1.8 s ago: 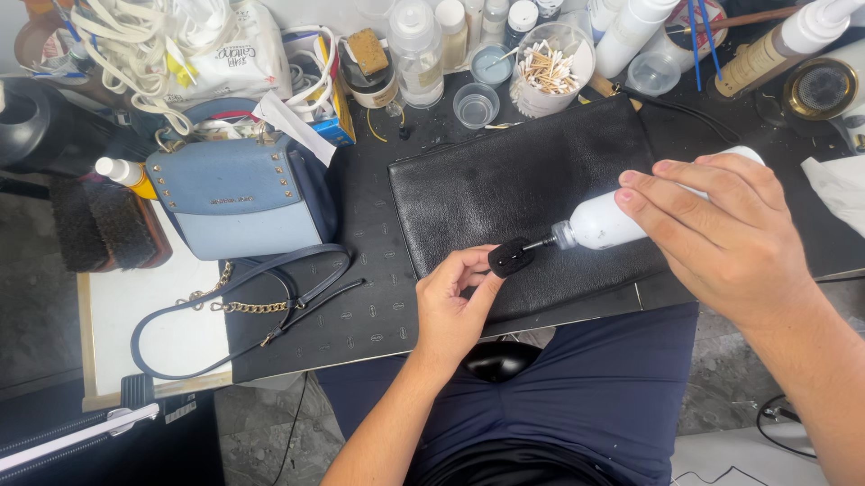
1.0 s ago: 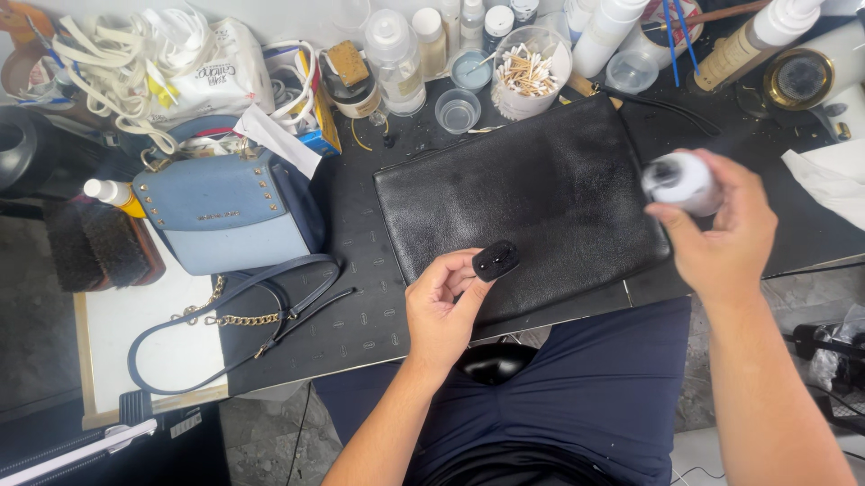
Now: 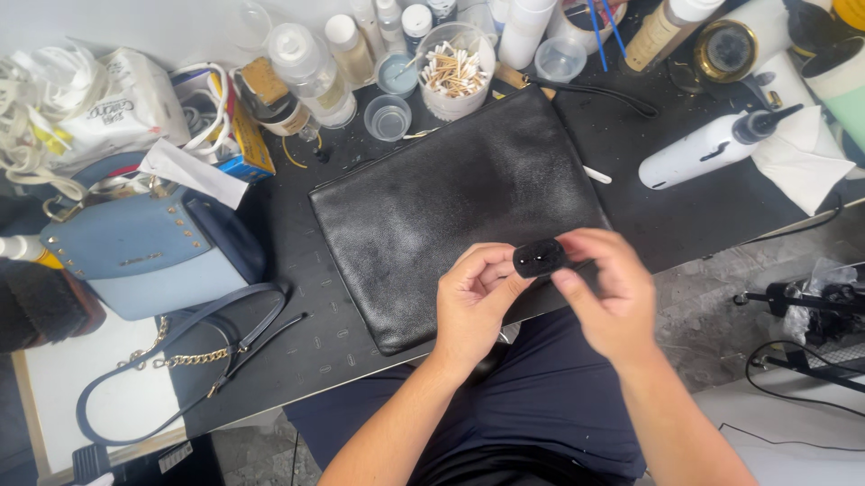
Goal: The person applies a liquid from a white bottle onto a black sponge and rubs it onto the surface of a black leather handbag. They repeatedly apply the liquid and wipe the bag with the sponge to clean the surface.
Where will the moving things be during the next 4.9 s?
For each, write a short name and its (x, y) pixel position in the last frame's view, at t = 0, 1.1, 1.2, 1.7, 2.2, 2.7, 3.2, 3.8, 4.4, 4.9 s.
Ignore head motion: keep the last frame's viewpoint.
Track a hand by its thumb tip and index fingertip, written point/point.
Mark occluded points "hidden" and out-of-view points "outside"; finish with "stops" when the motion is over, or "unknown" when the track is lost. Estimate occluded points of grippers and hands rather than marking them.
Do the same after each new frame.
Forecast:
small black sponge: (538, 258) (562, 198) (541, 209) (485, 228) (398, 264) (371, 288) (373, 298) (436, 261) (567, 208) (565, 188)
left hand: (528, 275)/(525, 257) (319, 251)/(307, 241) (319, 251)/(308, 242) (311, 254)/(302, 245) (303, 257)/(297, 249) (304, 257)/(298, 249) (306, 255)/(305, 249) (312, 255)/(310, 251) (319, 250)/(304, 237) (323, 251)/(303, 232)
right hand: (561, 275)/(568, 245) (576, 209)/(582, 188) (551, 218)/(556, 197) (500, 233)/(500, 215) (412, 275)/(411, 258) (381, 296)/(373, 277) (381, 305)/(375, 289) (449, 271)/(446, 252) (575, 213)/(580, 200) (569, 192)/(573, 185)

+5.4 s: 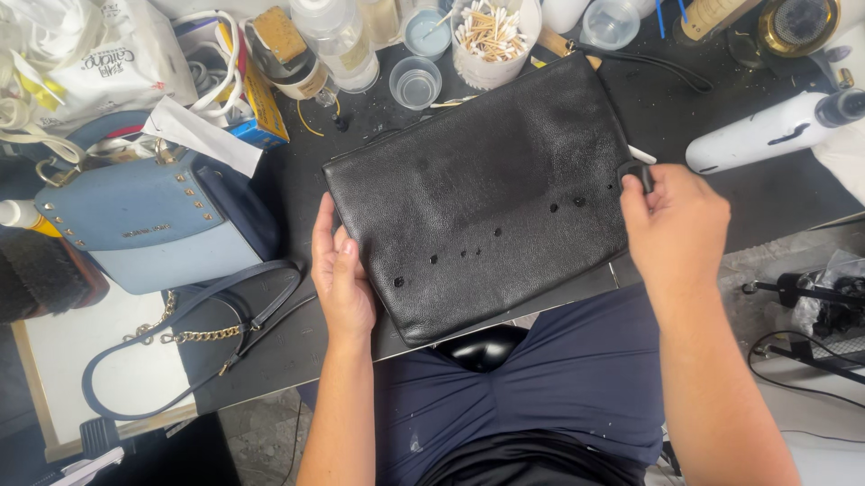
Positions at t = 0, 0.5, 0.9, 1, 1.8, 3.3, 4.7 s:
small black sponge: (632, 175) (633, 180) (562, 203) (585, 193) (671, 180) (620, 168) (398, 270)
left hand: (350, 240)/(331, 197) (361, 237)/(331, 196) (360, 237)/(332, 195) (359, 237)/(330, 196) (360, 235)/(334, 195) (354, 235)/(328, 197) (311, 263)/(330, 195)
right hand: (628, 180)/(648, 183) (628, 185)/(643, 180) (568, 206)/(579, 200) (583, 198)/(597, 191) (676, 176)/(676, 175) (612, 168)/(626, 168) (394, 281)/(408, 281)

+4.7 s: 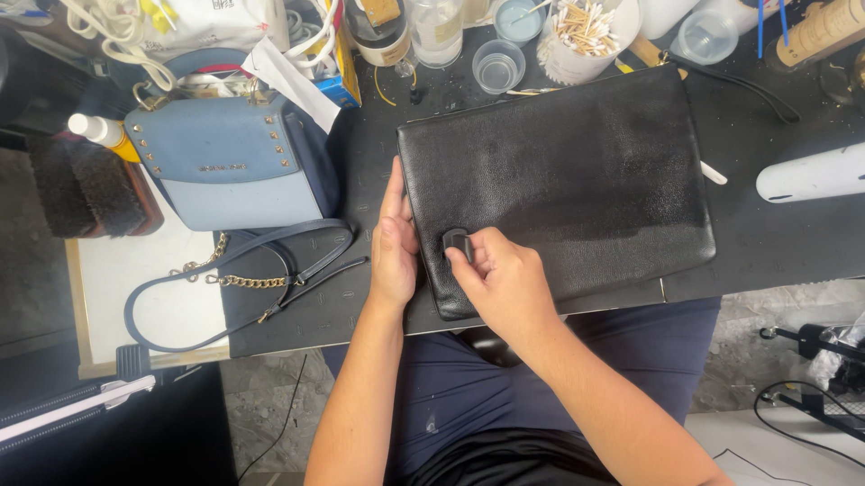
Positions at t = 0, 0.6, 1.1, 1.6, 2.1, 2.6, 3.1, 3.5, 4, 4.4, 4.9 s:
small black sponge: (457, 243) (451, 250) (451, 249) (597, 218) (466, 234) (588, 187) (448, 259) (434, 273) (664, 227) (561, 228) (705, 205)
left hand: (382, 219)/(400, 158) (367, 222)/(405, 157) (373, 225)/(406, 157) (372, 215)/(400, 155) (376, 218)/(402, 157) (372, 217)/(400, 157) (354, 229)/(401, 158) (355, 228)/(401, 158) (366, 213)/(397, 159) (377, 215)/(400, 158) (374, 210)/(402, 158)
right hand: (452, 253)/(465, 255) (449, 259)/(468, 261) (447, 259)/(466, 262) (592, 223)/(616, 228) (461, 245)/(477, 242) (582, 188)/(600, 203) (439, 269)/(451, 258) (443, 289)/(442, 271) (658, 230)/(680, 235) (558, 237)/(574, 242) (696, 210)/(716, 214)

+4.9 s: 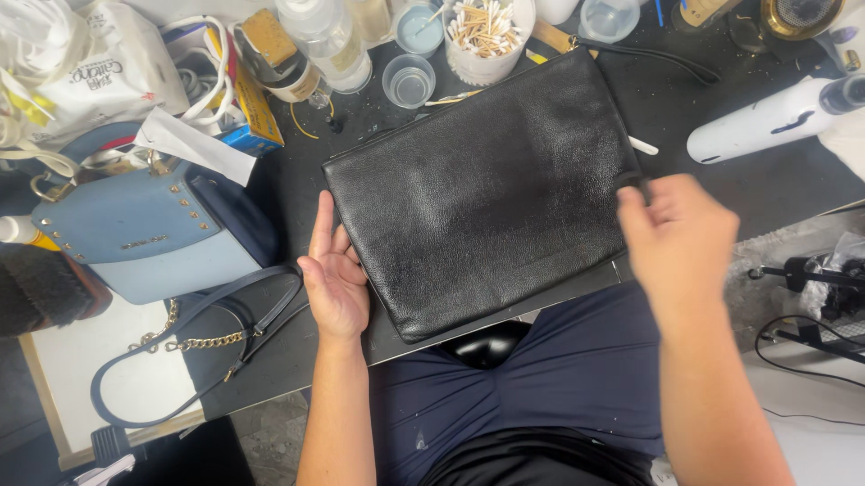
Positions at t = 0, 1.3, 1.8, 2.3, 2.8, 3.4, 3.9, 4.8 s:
small black sponge: (631, 186) (525, 181) (548, 175) (445, 205) (458, 198) (375, 233) (510, 204) (574, 150)
left hand: (295, 259)/(327, 194) (297, 258)/(327, 193) (295, 260)/(324, 195) (293, 262)/(326, 196) (277, 269)/(323, 197) (270, 280)/(325, 199) (276, 268)/(327, 196) (288, 260)/(329, 196)
right hand: (624, 193)/(644, 192) (522, 188)/(540, 190) (546, 182)/(565, 180) (439, 211)/(462, 214) (454, 205)/(476, 208) (369, 248)/(390, 245) (507, 214)/(530, 213) (569, 153)/(594, 155)

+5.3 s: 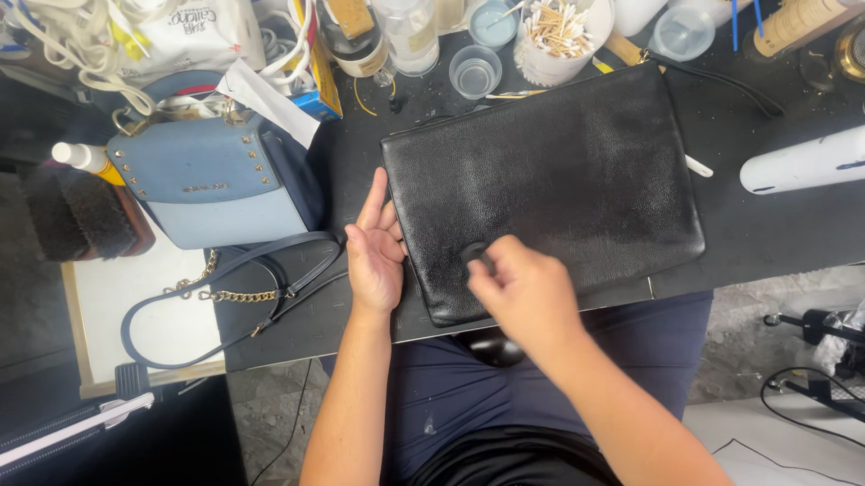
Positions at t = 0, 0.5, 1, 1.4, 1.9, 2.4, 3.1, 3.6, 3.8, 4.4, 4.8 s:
white squeeze bottle with black nozzle: (814, 161) (814, 161) (814, 161) (814, 161) (822, 159) (707, 223) (672, 211) (670, 211) (672, 207) (679, 203) (691, 197)
small black sponge: (476, 255) (669, 256) (599, 327) (566, 304) (544, 280) (555, 268) (539, 259) (535, 256) (532, 255) (528, 252) (525, 252)
left hand: (343, 226)/(381, 172) (391, 231)/(359, 191) (598, 347)/(596, 319) (566, 316)/(560, 305) (548, 286)/(538, 277) (543, 280)/(536, 268) (529, 271)/(523, 260) (526, 268)/(515, 263) (526, 267)/(514, 260) (520, 261)/(510, 257) (519, 260)/(510, 254)
right hand: (474, 264)/(492, 262) (678, 272)/(687, 256) (611, 343)/(599, 317) (697, 283)/(733, 262) (802, 180)/(861, 144) (714, 257)/(738, 205) (717, 219)/(678, 202) (683, 259)/(676, 207) (694, 240)/(679, 203) (700, 214)/(684, 197) (709, 205)/(693, 193)

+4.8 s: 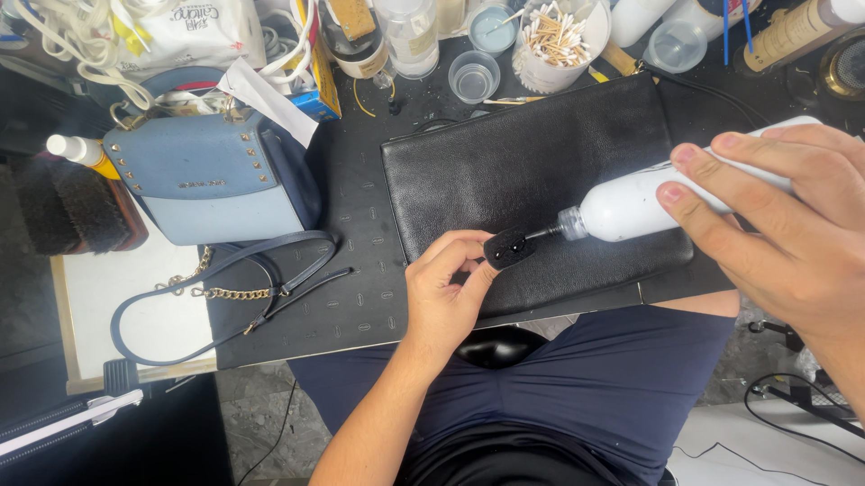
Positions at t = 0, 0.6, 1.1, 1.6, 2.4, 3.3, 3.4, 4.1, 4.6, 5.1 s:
white squeeze bottle with black nozzle: (662, 194) (648, 199) (649, 202) (680, 194) (818, 156) (770, 162) stops
small black sponge: (508, 248) (514, 245) (508, 246) (504, 248) (517, 255) (454, 290) (444, 292) (443, 304) (512, 281) (476, 289)
left hand: (502, 257)/(493, 250) (505, 256)/(496, 251) (504, 255)/(500, 245) (502, 258)/(499, 247) (512, 265)/(515, 249) (386, 248)/(379, 233) (388, 246)/(389, 233) (413, 254)/(409, 236) (413, 252)/(405, 230) (414, 251)/(403, 227)
right hand: (680, 203)/(664, 190) (655, 224)/(651, 194) (661, 209)/(654, 189) (645, 225)/(711, 178) (773, 174)/outside (475, 293)/(468, 280) (463, 298)/(451, 289) (474, 300)/(445, 293) (540, 282)/(514, 270) (502, 291)/(478, 279)

